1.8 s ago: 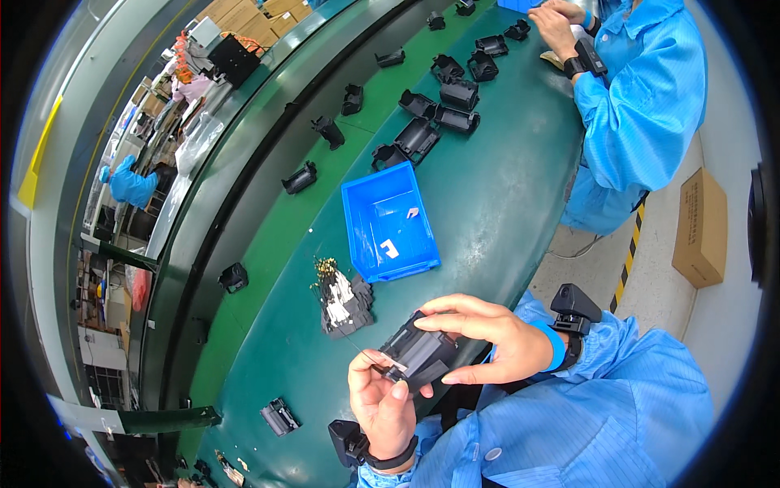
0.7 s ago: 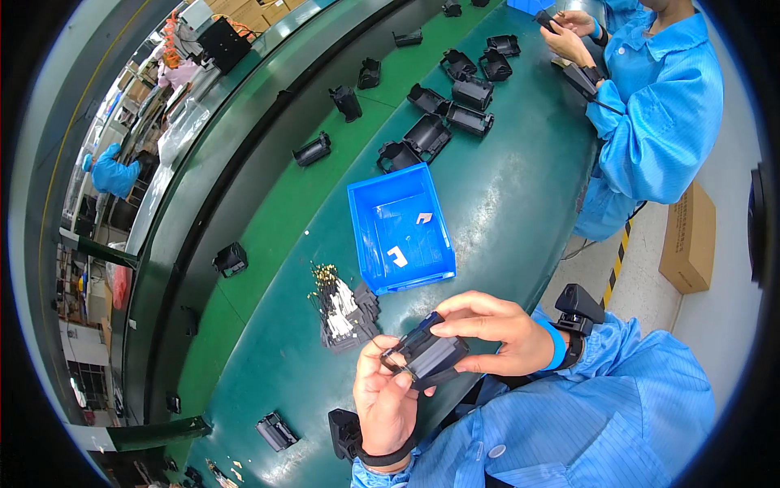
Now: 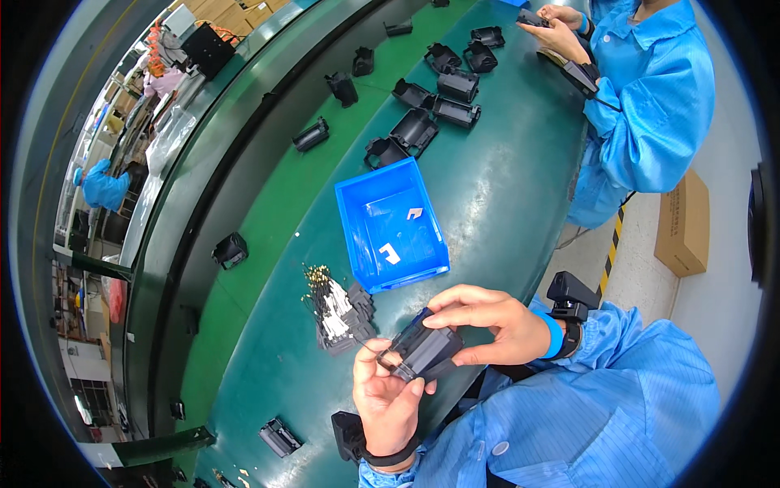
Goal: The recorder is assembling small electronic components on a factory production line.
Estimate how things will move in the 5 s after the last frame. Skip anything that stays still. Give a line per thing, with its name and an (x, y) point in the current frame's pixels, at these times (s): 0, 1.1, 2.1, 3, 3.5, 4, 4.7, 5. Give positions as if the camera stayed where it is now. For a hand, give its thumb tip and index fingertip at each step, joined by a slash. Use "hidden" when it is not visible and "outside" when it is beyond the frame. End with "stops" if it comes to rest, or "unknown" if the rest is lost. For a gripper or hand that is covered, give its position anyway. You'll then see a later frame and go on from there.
black plastic housing: (422, 346) (428, 349) (431, 359) (434, 352) (434, 350) (435, 352) (433, 364) (434, 364)
flexible antenna with wire: (397, 364) (403, 368) (401, 376) (408, 367) (409, 366) (410, 368) (409, 378) (409, 382)
left hand: (418, 380)/(384, 342) (422, 381)/(382, 337) (402, 384)/(391, 349) (408, 381)/(400, 348) (406, 379)/(401, 348) (407, 381)/(402, 349) (418, 387)/(393, 355) (415, 390)/(389, 363)
right hand: (454, 364)/(428, 325) (456, 362)/(425, 324) (459, 377)/(427, 339) (464, 367)/(430, 328) (463, 365)/(433, 330) (464, 367)/(432, 332) (468, 374)/(435, 349) (467, 380)/(438, 351)

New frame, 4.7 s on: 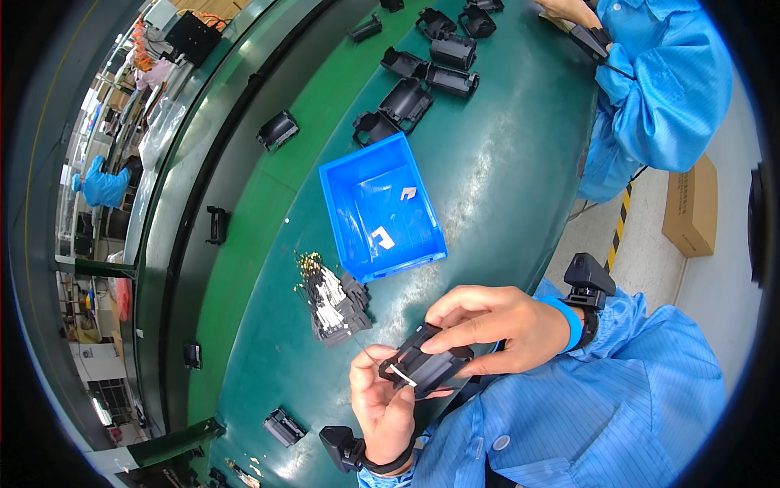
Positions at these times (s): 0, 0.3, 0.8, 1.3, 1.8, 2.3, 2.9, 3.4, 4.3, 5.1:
black plastic housing: (428, 361) (430, 361) (432, 364) (433, 363) (435, 356) (428, 362) (389, 367) (398, 358) (377, 369) (372, 362)
flexible antenna with wire: (403, 375) (405, 377) (406, 379) (406, 378) (411, 368) (401, 374) (371, 381) (377, 378) (375, 398) (360, 381)
small backing paper strip: hidden hidden hidden hidden hidden hidden hidden (408, 392) (406, 399) (403, 369)
left hand: (413, 385)/(387, 349) (411, 385)/(383, 358) (402, 396)/(378, 343) (416, 391)/(381, 342) (421, 381)/(391, 331) (370, 392)/(383, 331) (405, 394)/(354, 355) (399, 419)/(362, 354) (418, 403)/(356, 385) (369, 407)/(343, 367)
right hand: (466, 373)/(427, 350) (464, 380)/(431, 352) (470, 378)/(433, 352) (468, 384)/(433, 357) (476, 373)/(440, 343) (461, 375)/(421, 342) (434, 394)/(413, 362) (435, 408)/(420, 405) (418, 409)/(418, 396) (416, 378)/(425, 370)

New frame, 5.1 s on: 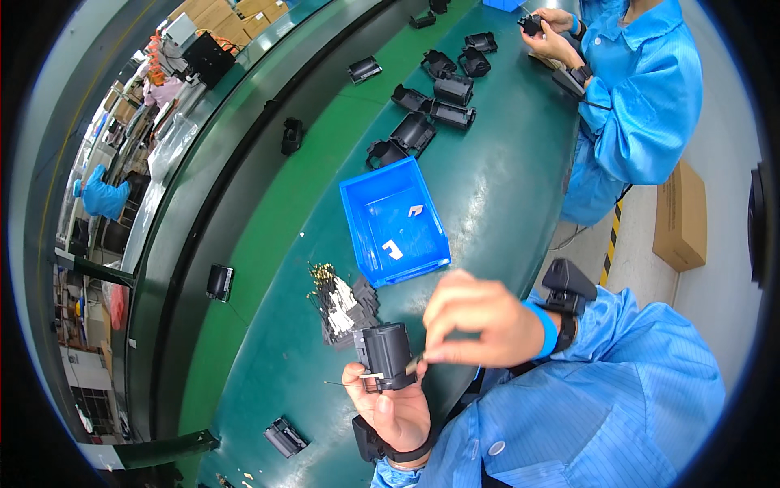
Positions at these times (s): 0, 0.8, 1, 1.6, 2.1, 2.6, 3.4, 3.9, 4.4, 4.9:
black plastic housing: (385, 356) (392, 358) (396, 360) (406, 361) (408, 363) (407, 364) (404, 363) (406, 365) (416, 369) (409, 366)
flexible antenna with wire: (373, 376) (380, 378) (384, 379) (391, 381) (393, 384) (392, 386) (390, 383) (384, 385) (396, 386) (389, 382)
small backing paper strip: (414, 362) (411, 202) stops
left hand: (383, 398)/(356, 365) (428, 388)/(361, 368) (431, 388)/(364, 368) (436, 392)/(377, 368) (436, 394)/(378, 372) (434, 395)/(373, 375) (430, 396)/(370, 373) (424, 398)/(371, 373) (437, 398)/(382, 371) (428, 394)/(376, 368)
right hand: (430, 361)/(438, 353) (427, 390)/(431, 366) (432, 381)/(438, 365) (437, 369)/(449, 359) (433, 367)/(440, 359) (433, 364)/(446, 355) (428, 362)/(445, 354) (419, 387)/(388, 315) (412, 365)/(386, 329) (426, 389)/(384, 328)

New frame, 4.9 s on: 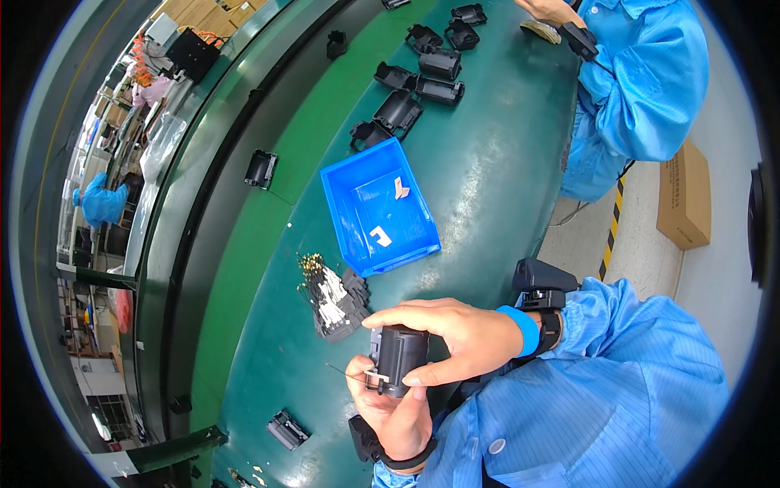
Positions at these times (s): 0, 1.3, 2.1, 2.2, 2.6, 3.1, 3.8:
black plastic housing: (399, 359) (400, 357) (397, 342) (392, 338) (389, 339) (443, 326) (230, 200)
flexible antenna with wire: (378, 376) (382, 367) (383, 351) (380, 345) (373, 351) hidden hidden
left hand: (419, 387)/(367, 360) (424, 383)/(371, 348) (425, 360)/(359, 332) (422, 353)/(357, 326) (399, 350)/(359, 330) (377, 335)/(364, 314) (240, 238)/(220, 233)
right hand: (415, 384)/(370, 320) (403, 332)/(381, 324) (412, 321)/(385, 305) (410, 315)/(383, 299) (403, 330)/(376, 298) (411, 357)/(379, 324) (495, 214)/(497, 205)

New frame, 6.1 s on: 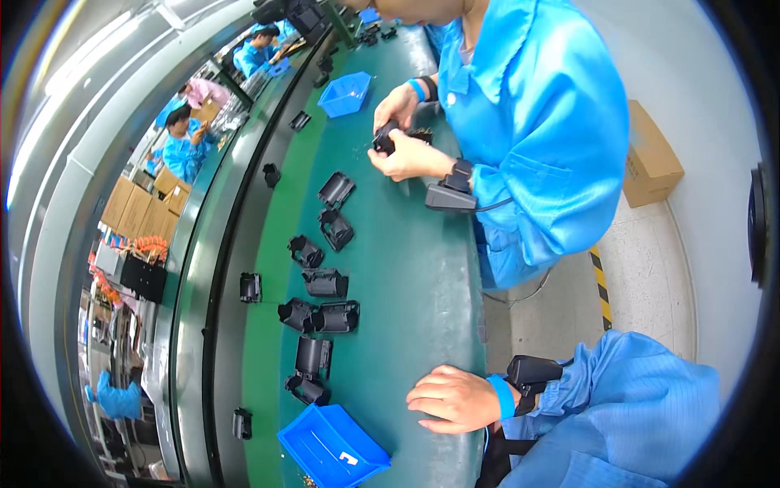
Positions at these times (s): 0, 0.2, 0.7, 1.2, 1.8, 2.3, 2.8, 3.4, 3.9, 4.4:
right hand: (426, 423)/(421, 408) (420, 422)/(406, 402) (422, 417)/(426, 406) (564, 340)/(565, 342) (501, 353)/(507, 348) (486, 412)/(485, 404) (481, 393)/(490, 363) (458, 389)/(480, 361) (479, 396)/(490, 360) unknown

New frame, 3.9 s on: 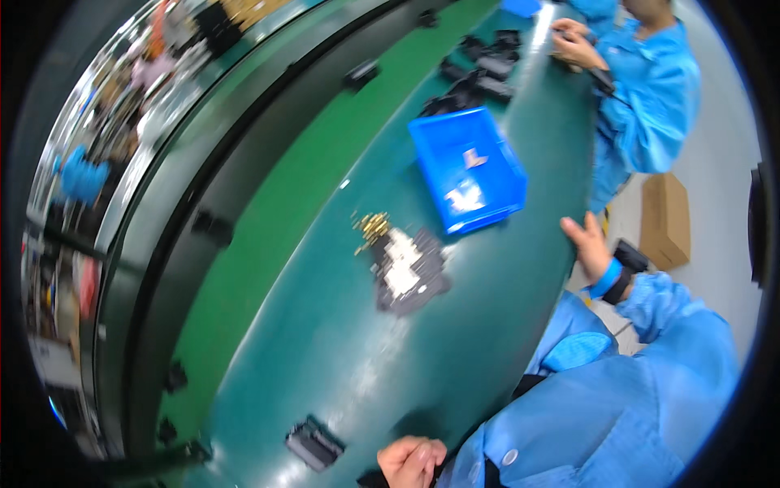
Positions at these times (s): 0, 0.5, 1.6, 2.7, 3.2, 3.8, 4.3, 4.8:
flexible antenna with wire: hidden hidden hidden (455, 317) (465, 312) (495, 321) (480, 333) (470, 332)
L-shaped backing paper: hidden hidden hidden (468, 301) (486, 293) (513, 302) (496, 228) (479, 172)
left hand: (424, 447)/(431, 448) (553, 479)/(565, 467) (388, 367)/(341, 351) (460, 314)/(460, 308) (483, 330)/(479, 317) (495, 336)/(486, 328) (487, 353)/(480, 337) (481, 351)/(459, 329)

